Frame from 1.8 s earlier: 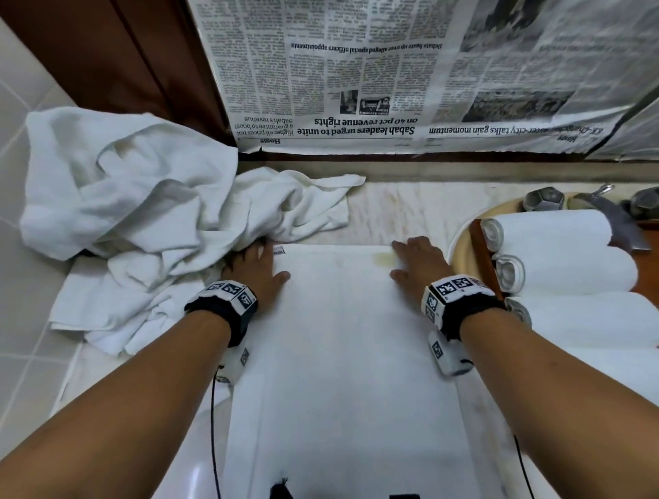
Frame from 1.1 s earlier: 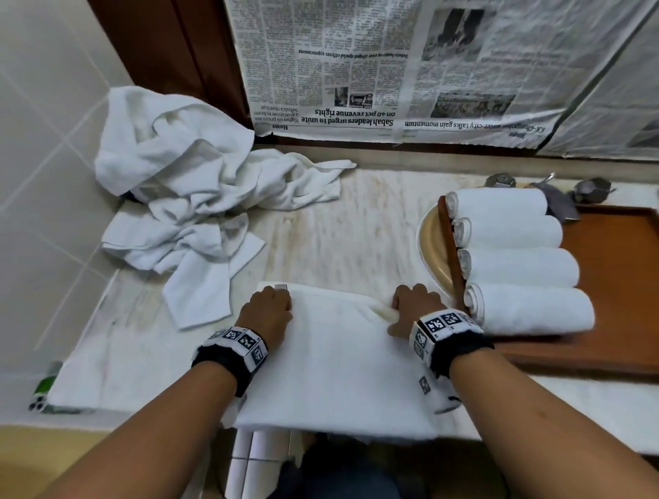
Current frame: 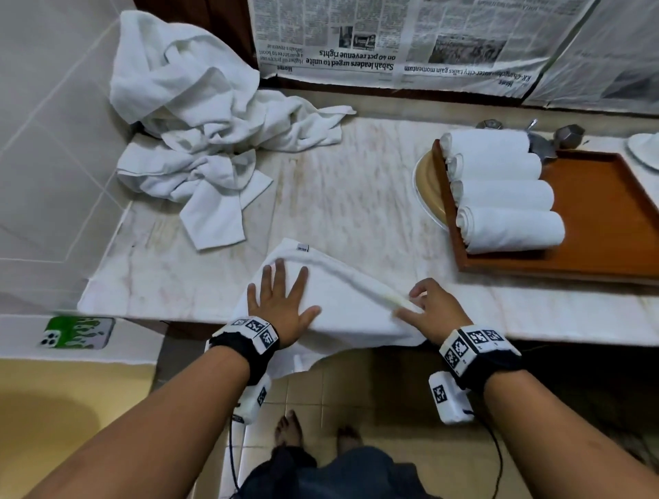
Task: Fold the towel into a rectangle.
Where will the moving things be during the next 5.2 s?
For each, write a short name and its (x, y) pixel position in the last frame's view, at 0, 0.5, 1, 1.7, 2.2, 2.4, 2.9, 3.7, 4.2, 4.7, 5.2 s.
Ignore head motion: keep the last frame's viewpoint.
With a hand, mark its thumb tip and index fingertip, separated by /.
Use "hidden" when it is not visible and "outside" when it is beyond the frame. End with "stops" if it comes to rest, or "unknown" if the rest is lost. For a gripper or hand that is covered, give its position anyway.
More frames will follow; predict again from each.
white hand towel with faint yellow stain: (329, 314) (320, 321) (308, 307) (313, 306) (302, 313) (308, 309) (300, 298) (292, 316) (321, 367) (356, 426) (383, 421)
left hand: (316, 305)/(303, 268) (316, 307)/(302, 269) (288, 290)/(288, 279) (331, 339)/(307, 332) (271, 311)/(264, 319) (293, 282)/(277, 286) (278, 253)/(270, 255) (277, 276)/(276, 272) (292, 344)/(300, 338) (340, 367)/(352, 348) (332, 376)/(339, 369)
right hand: (395, 312)/(413, 299) (366, 305)/(358, 314) (312, 277)/(316, 274) (310, 261)/(318, 266) (316, 271)/(296, 256) (312, 266)/(308, 259) (312, 260)/(317, 261) (304, 286)/(312, 284) (321, 361)/(334, 345) (379, 370)/(388, 338) (400, 370)/(425, 378)

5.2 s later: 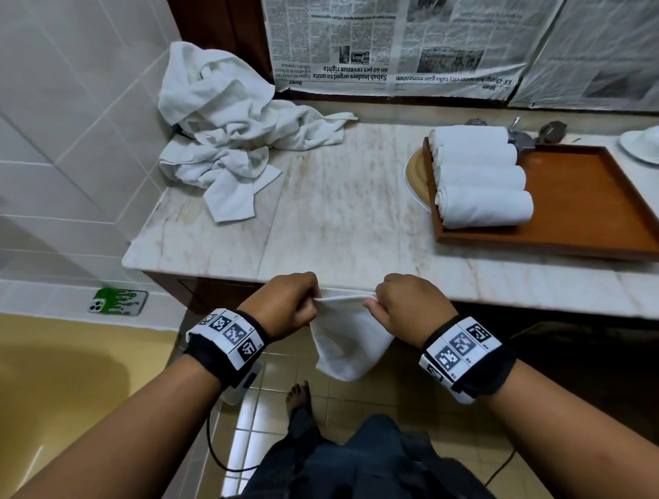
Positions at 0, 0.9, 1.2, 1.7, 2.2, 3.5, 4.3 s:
white hand towel with faint yellow stain: (347, 337) (354, 163) (356, 145) (363, 156) (358, 184) (357, 219) (365, 223)
left hand: (309, 303)/(315, 299) (322, 27)/(329, 25) (335, 38)/(340, 35) (348, 99)/(353, 97) (348, 143)/(344, 126) (317, 250)/(311, 225) (334, 284)/(319, 289)
right hand: (365, 300)/(385, 308) (409, 34)/(407, 25) (405, 46)/(401, 42) (399, 101)/(396, 101) (375, 147)/(381, 135) (387, 262)/(399, 236) (373, 304)/(378, 303)

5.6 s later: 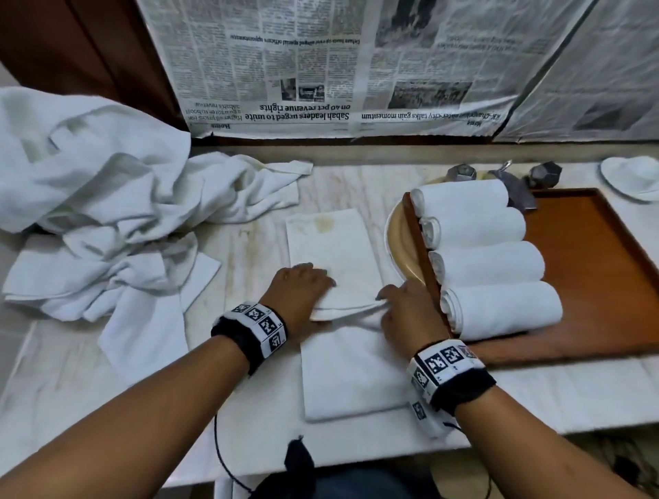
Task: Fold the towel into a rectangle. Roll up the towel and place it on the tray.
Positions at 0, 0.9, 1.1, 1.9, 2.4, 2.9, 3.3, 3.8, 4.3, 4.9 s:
white hand towel with faint yellow stain: (345, 319) (333, 339) (336, 343) (336, 329) (336, 332) (334, 328) (337, 330) (343, 358) (345, 376) (341, 376)
left hand: (329, 321)/(331, 280) (319, 282)/(308, 267) (305, 256)/(301, 260) (294, 233)/(283, 235) (307, 279)/(297, 245) (313, 309)/(307, 273) (320, 371)/(310, 333) (316, 470)/(316, 413) (311, 465)/(301, 462) (310, 487)/(301, 461)
right hand: (394, 317)/(379, 301) (353, 284)/(364, 283) (341, 255)/(356, 259) (361, 244)/(364, 243) (350, 270)/(354, 241) (346, 321)/(351, 278) (354, 371)/(352, 324) (382, 463)/(376, 417) (397, 443)/(392, 430) (401, 460)/(385, 437)

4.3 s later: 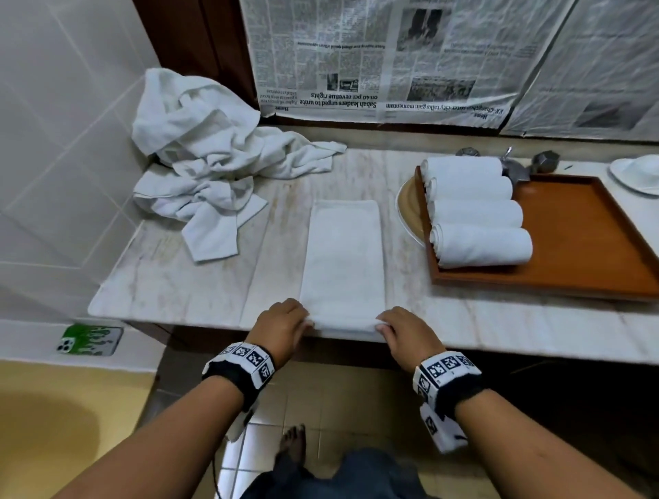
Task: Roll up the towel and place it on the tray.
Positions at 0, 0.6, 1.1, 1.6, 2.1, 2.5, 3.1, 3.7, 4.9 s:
white hand towel with faint yellow stain: (344, 268) (342, 272) (338, 275) (338, 278) (337, 280) (335, 284) (334, 293) (329, 293) (333, 308)
left hand: (310, 321)/(304, 326) (308, 350)/(304, 328) (305, 309)/(298, 306) (312, 332)/(308, 323) (310, 328)/(311, 315) (306, 299)/(296, 301) (319, 338)/(310, 311) (305, 294)/(294, 295) (323, 366)/(318, 311)
right hand: (378, 323)/(376, 319) (381, 343)/(370, 324) (373, 314)/(377, 312) (371, 351)/(366, 330) (371, 327)/(367, 312) (372, 306)/(373, 296) (365, 316)/(357, 302) (363, 339)/(353, 295) (346, 323)/(348, 305)

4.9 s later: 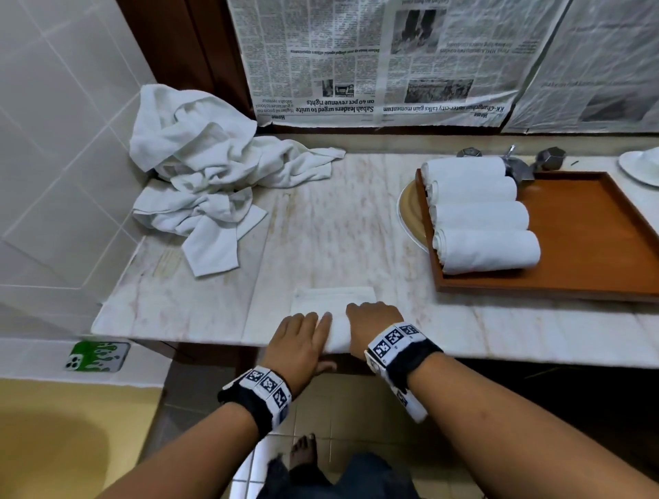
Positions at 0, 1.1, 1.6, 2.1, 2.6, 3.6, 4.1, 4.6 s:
white hand towel with faint yellow stain: (336, 319) (317, 298) (393, 275) (476, 273) (481, 272) (485, 268) stops
left hand: (327, 378)/(321, 322) (319, 291)/(322, 313) (385, 256)/(387, 241) (470, 272)/(452, 241) (497, 275)/(453, 254) (473, 245)/(437, 243) (464, 243)/(445, 234) (459, 242)/(442, 229)
right hand: (349, 334)/(351, 315) (319, 335)/(339, 312) (407, 318)/(417, 251) (522, 286)/(503, 250) (520, 285)/(503, 254) (521, 275)/(528, 255) (522, 270)/(532, 253) (527, 260)/(535, 252)

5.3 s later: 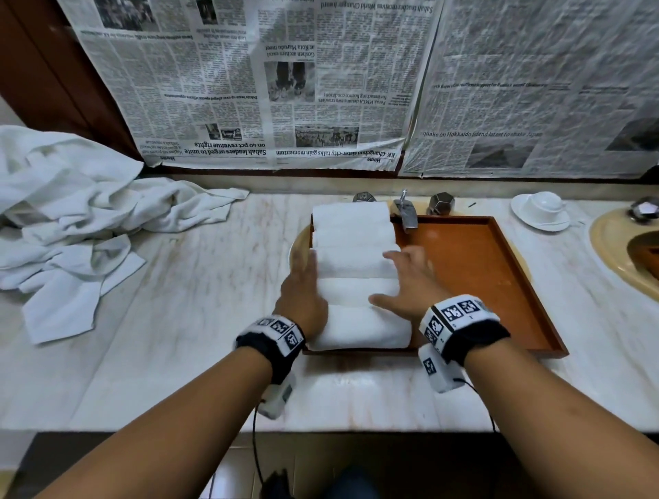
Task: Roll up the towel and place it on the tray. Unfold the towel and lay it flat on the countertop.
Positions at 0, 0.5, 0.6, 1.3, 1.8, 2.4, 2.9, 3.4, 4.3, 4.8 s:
white hand towel: (67, 283) (67, 283) (67, 283) (24, 273) (13, 204) (82, 305) (97, 352) (148, 394) outside (78, 429)
left hand: (315, 295)/(315, 248) (263, 277)/(273, 258) (215, 281)/(219, 263) (35, 243)/(40, 246) (8, 231)/(17, 228) (91, 278)/(94, 274) (135, 321)/(152, 312) (163, 371)/(173, 351) outside (2, 337)/outside
right hand: (370, 299)/(384, 255) (335, 269)/(344, 250) (296, 271)/(303, 251) (41, 280)/(75, 231) (19, 133)/(29, 121) (119, 242)/(140, 235) (164, 325)/(173, 313) (221, 361)/(212, 353) (98, 486)/(120, 489) (203, 342)/(211, 348)

